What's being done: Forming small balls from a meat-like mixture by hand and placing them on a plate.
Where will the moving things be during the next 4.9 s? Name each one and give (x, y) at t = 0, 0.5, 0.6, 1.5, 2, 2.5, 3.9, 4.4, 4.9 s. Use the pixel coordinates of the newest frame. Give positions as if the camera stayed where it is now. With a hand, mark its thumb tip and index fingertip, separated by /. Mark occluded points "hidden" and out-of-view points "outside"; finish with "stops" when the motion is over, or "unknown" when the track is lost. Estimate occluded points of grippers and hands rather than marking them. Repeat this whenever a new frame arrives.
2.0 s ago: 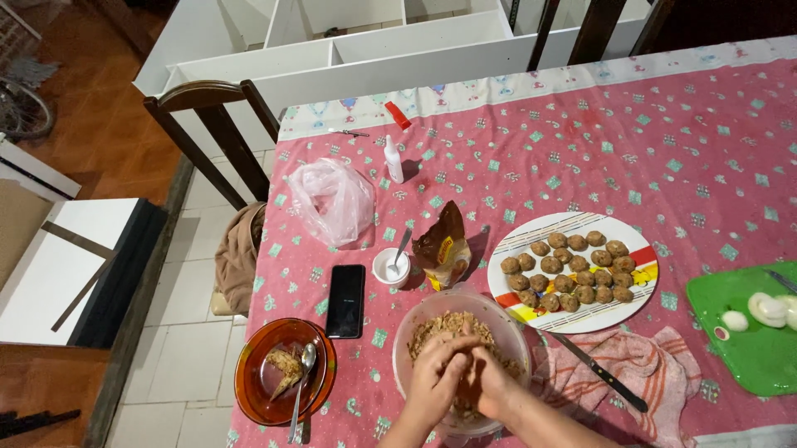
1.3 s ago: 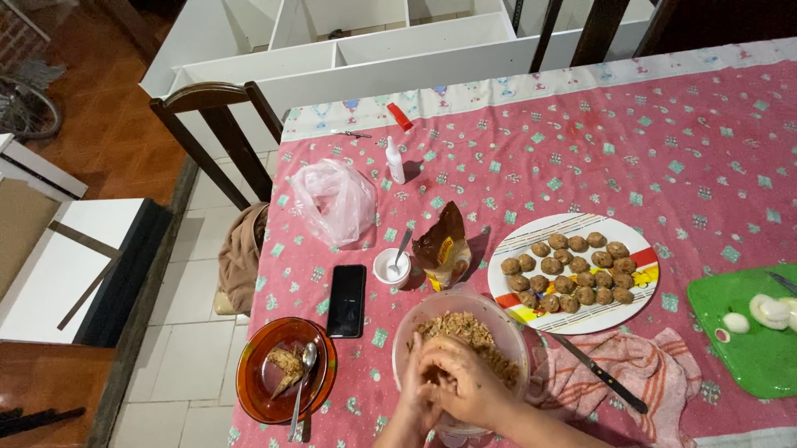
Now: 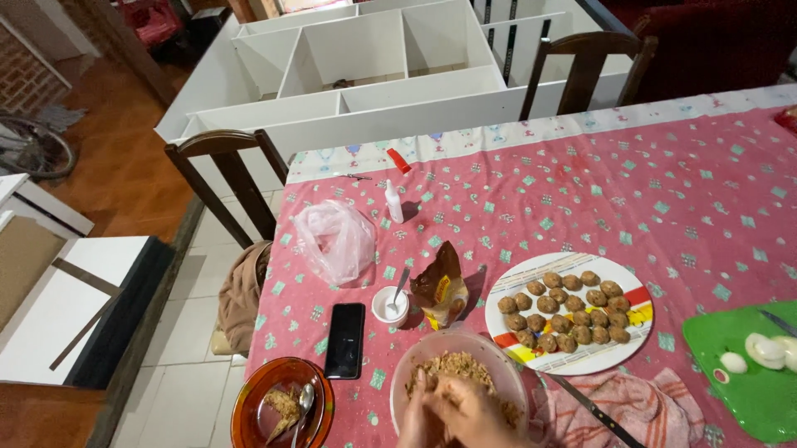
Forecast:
small brown meatball: (440, 404) (437, 392) (449, 394) (429, 402) (455, 407) (441, 388) (522, 326) (529, 289) (522, 295)
left hand: (419, 373)/(448, 373) (415, 375)/(431, 385) (434, 374)/(444, 374) unknown
right hand: (427, 397)/(432, 398) (454, 363)/(444, 363) (468, 359)/(448, 364) (423, 406)/(418, 382) (465, 366)/(444, 377) (453, 365)/(453, 386) (523, 331)/(521, 319) (522, 297)/(526, 283) (446, 442)/(428, 413)

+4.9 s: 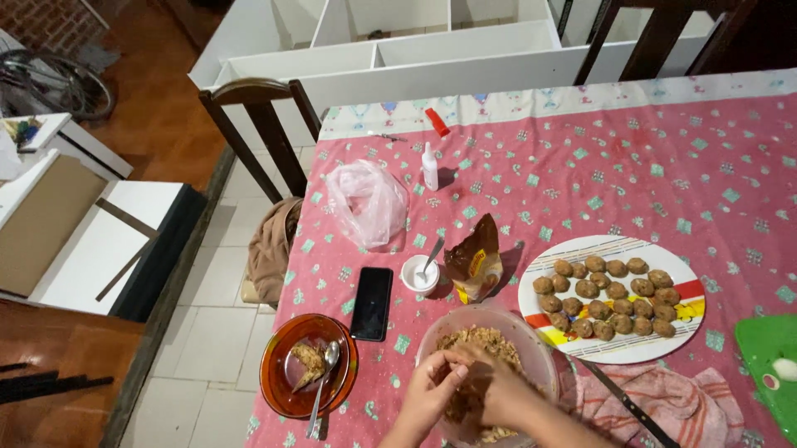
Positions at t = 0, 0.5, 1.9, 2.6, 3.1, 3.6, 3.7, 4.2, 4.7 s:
lump of meat mixture: hidden hidden (476, 368) (492, 362) (483, 356) (453, 372) (454, 373) (442, 375) (475, 377)
left hand: (464, 370)/(465, 368) (441, 364)/(444, 362) (437, 351)/(440, 353) (439, 353)/(444, 356) (435, 350)/(443, 349) (440, 346)/(458, 342) (446, 347)/(460, 345) (435, 344)/(439, 350) (468, 362)/(470, 378)
right hand: (466, 406)/(451, 376) (451, 391)/(444, 386) (464, 377)/(461, 356) (480, 339)/(481, 352) (481, 334)/(479, 354) (477, 352)/(450, 348) (478, 353)/(454, 345) (495, 329)/(477, 330) (492, 342)/(468, 356)

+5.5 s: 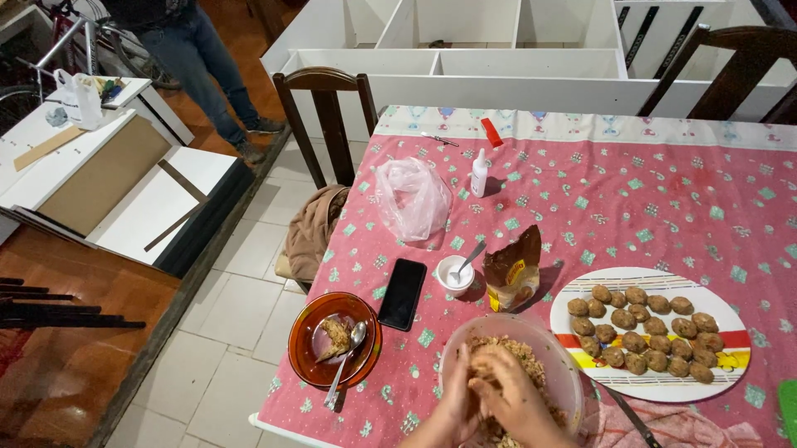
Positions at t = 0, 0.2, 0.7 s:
lump of meat mixture: (482, 372) (482, 378) (502, 390)
left hand: (460, 344)/(494, 357) (462, 342)/(488, 353) (522, 385)/(510, 393)
right hand: (476, 378)/(476, 364) (485, 375)/(480, 357) (520, 357)/(492, 368)

